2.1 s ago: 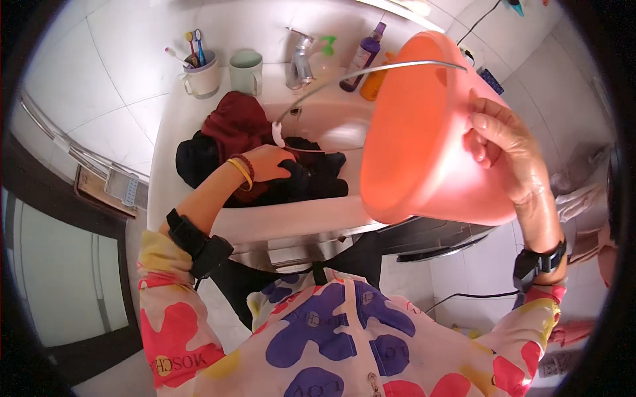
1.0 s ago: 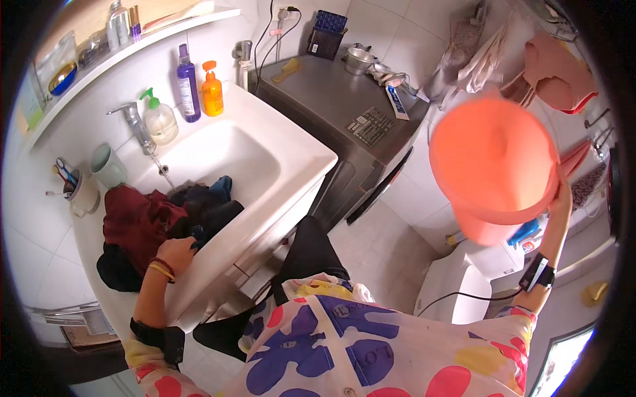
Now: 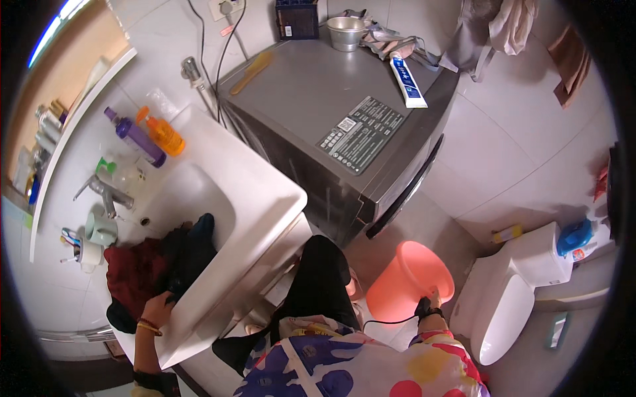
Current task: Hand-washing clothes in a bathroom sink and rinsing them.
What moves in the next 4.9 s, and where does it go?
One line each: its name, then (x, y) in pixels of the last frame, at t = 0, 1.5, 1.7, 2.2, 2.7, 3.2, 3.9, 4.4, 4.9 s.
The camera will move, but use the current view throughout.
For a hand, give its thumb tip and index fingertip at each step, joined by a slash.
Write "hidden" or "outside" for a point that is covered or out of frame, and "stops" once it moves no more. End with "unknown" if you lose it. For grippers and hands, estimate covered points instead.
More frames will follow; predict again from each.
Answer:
orange plastic bucket: (409, 283) (399, 269) stops
small dark blue garment: (193, 253) (193, 253) (193, 253) (193, 253) (193, 253) (193, 253) (151, 226) (173, 216) (170, 233)
left hand: (173, 303)/(171, 294) (141, 291)/(138, 284) (136, 303)/(132, 294) (153, 338)/(150, 333) (155, 335)/(151, 329) (139, 241)/(145, 238) (146, 216)/(151, 209) (178, 215)/(170, 208) (156, 212)/(156, 214)
right hand: (435, 287)/(429, 289) (367, 250)/(369, 243) (330, 244)/(328, 239) (250, 218)/(247, 206) (246, 220)/(238, 204) (156, 245)/(155, 234) (143, 208)/(144, 207) (179, 202)/(174, 207) (162, 211)/(155, 219)

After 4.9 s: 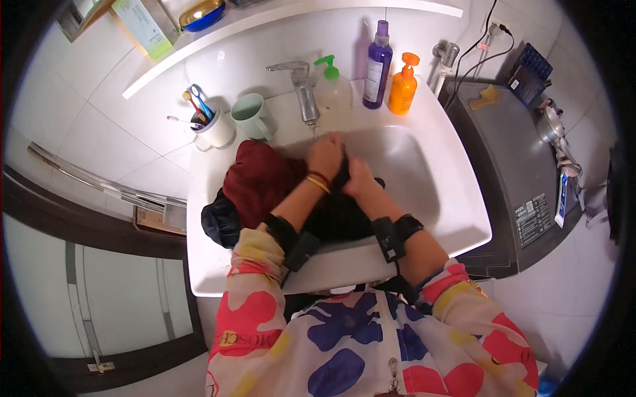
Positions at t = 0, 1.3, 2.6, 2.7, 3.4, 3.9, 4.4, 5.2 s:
small dark blue garment: (342, 169) (349, 152) (350, 155) (370, 156) (348, 151) (335, 152) (353, 158) (387, 147)
left hand: (341, 140)/(334, 140) (334, 136)/(341, 127) (340, 141)/(338, 134) (363, 150)/(360, 143) (337, 135)/(336, 138) (324, 140)/(324, 131) (365, 138)/(358, 140) (377, 161)/(378, 139)
right hand: (345, 143)/(331, 144) (381, 143)/(379, 141) (362, 139)/(348, 138) (367, 139)/(352, 138) (354, 137)/(354, 130) (359, 145)/(353, 138) (351, 146)/(339, 147) (401, 117)/(390, 120)

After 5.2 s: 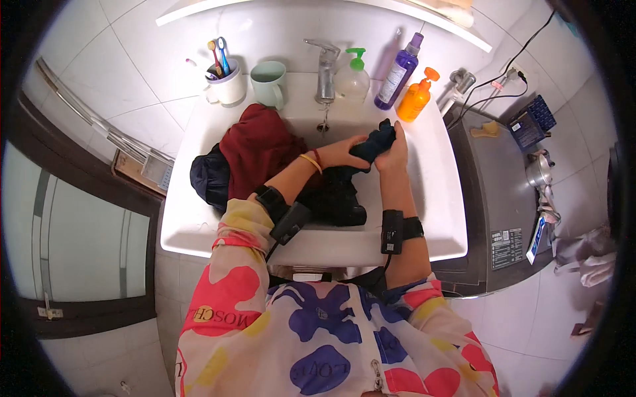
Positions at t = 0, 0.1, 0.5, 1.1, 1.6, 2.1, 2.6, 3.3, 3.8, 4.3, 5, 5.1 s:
small dark blue garment: (373, 145) (365, 146) (361, 168) (356, 152) (317, 149) (345, 149) (323, 146) (313, 159) (327, 180) (325, 178) (327, 186) (354, 184)
left hand: (361, 155)/(365, 136) (360, 157)/(362, 144) (346, 171)/(344, 164) (348, 160)/(344, 141) (319, 118)/(317, 127) (371, 154)/(359, 155) (323, 116)/(328, 125) (319, 143)/(309, 133) (345, 153)/(342, 153) (365, 147)/(377, 148) (339, 156)/(341, 160) (363, 161)/(364, 162)
right hand: (393, 119)/(381, 120) (386, 122)/(380, 125) (375, 132)/(377, 135) (347, 144)/(339, 133) (326, 135)/(315, 133) (341, 158)/(346, 135) (332, 129)/(329, 133) (333, 136)/(309, 140) (330, 175)/(311, 178) (307, 207)/(302, 198) (320, 199)/(334, 193) (348, 200)/(361, 182)

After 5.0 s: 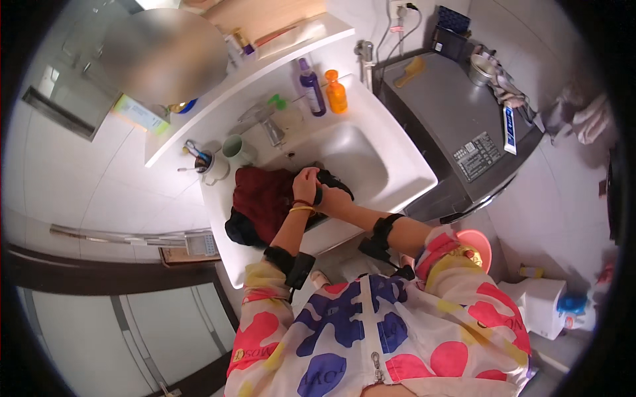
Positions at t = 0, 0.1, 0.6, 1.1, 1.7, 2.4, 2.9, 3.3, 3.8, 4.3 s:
small dark blue garment: (318, 192) (332, 182) (474, 142) (539, 196) (529, 286) outside outside outside outside outside
left hand: (314, 169)/(318, 169) (328, 165)/(331, 163) (461, 145)/(464, 125) (524, 192)/(523, 180) (539, 275)/(544, 273) outside outside outside outside outside
right hand: (317, 203)/(326, 193) (332, 195)/(336, 178) (493, 146)/(487, 134) (557, 200)/(554, 186) (542, 286)/(543, 277) outside outside outside outside outside

